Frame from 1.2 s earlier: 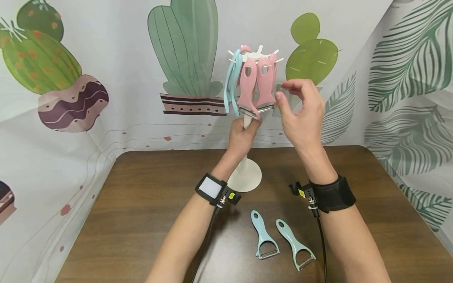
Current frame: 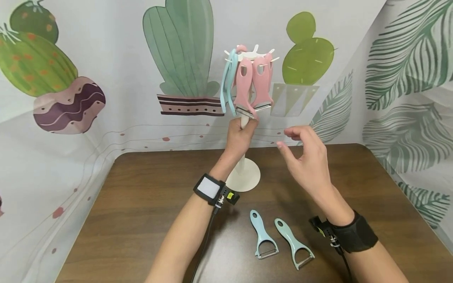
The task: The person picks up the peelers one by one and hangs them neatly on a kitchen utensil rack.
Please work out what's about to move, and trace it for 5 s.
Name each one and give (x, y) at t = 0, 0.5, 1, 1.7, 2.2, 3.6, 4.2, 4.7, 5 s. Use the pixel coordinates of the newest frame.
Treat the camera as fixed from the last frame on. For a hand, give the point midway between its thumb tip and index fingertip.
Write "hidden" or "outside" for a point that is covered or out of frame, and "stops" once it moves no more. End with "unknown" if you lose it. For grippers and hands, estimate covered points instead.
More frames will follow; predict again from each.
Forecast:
mint green peeler: (294, 243) (294, 243) (294, 243) (294, 243) (292, 242) (296, 237) (295, 236) (292, 225) (291, 215)
right hand: (279, 138) (280, 159) (280, 179) (286, 214) (288, 230) (291, 237) (290, 235) (288, 224) (287, 215)

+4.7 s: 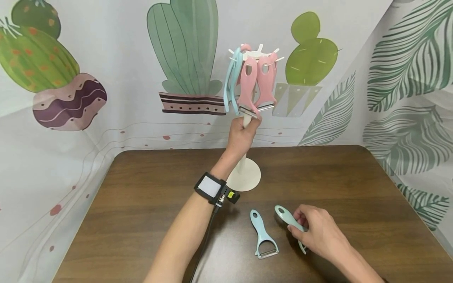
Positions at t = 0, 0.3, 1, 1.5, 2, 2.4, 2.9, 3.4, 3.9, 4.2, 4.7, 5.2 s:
mint green peeler: (294, 225) (292, 215) (288, 192) (291, 166) (300, 137) (305, 114) (308, 88) (300, 70) (285, 63) (277, 63) (265, 54) (264, 54)
right hand: (289, 224) (288, 215) (283, 191) (286, 166) (296, 138) (302, 116) (305, 91) (297, 72) (282, 64) (276, 63) (267, 62) (262, 65)

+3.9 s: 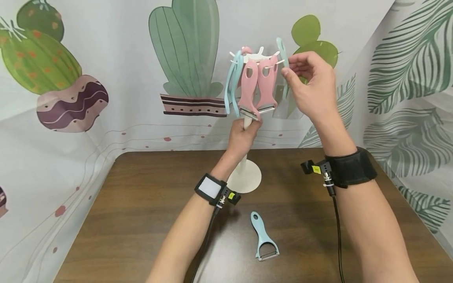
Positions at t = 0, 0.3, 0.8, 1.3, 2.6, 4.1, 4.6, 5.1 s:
mint green peeler: (285, 65) (277, 66) (266, 56) (264, 57) (261, 53) stops
right hand: (282, 66) (276, 66) (267, 64) (263, 68) (260, 71) (282, 124) (283, 160) (273, 180)

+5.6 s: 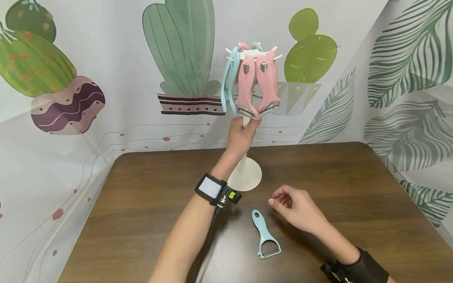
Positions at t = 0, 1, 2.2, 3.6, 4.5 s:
light blue peeler: (265, 233) (264, 232) (271, 230) (286, 197) (304, 145)
right hand: (268, 201) (259, 229) (265, 228) (280, 196) (299, 146)

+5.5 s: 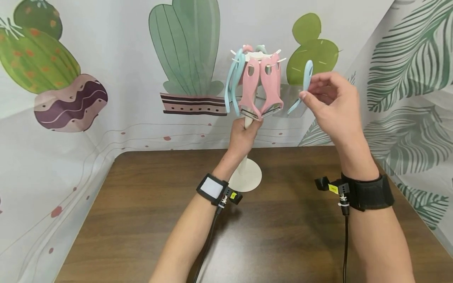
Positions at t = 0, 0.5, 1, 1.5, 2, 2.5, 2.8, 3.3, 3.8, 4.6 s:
light blue peeler: (305, 86) (298, 68) (284, 67) (283, 69) (282, 66) (276, 59) (275, 58) (274, 57) (273, 51) (273, 51)
right hand: (301, 89) (294, 71) (281, 70) (279, 74) (278, 73) (274, 75) (272, 76) (272, 78) (275, 81) (285, 104)

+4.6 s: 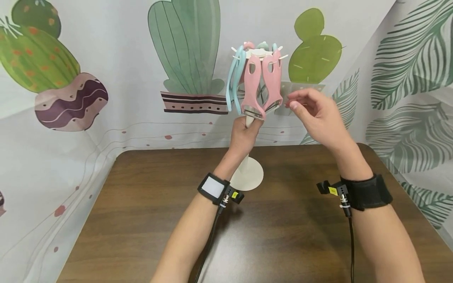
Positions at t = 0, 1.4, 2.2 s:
right hand: (287, 102) (286, 170) (285, 172)

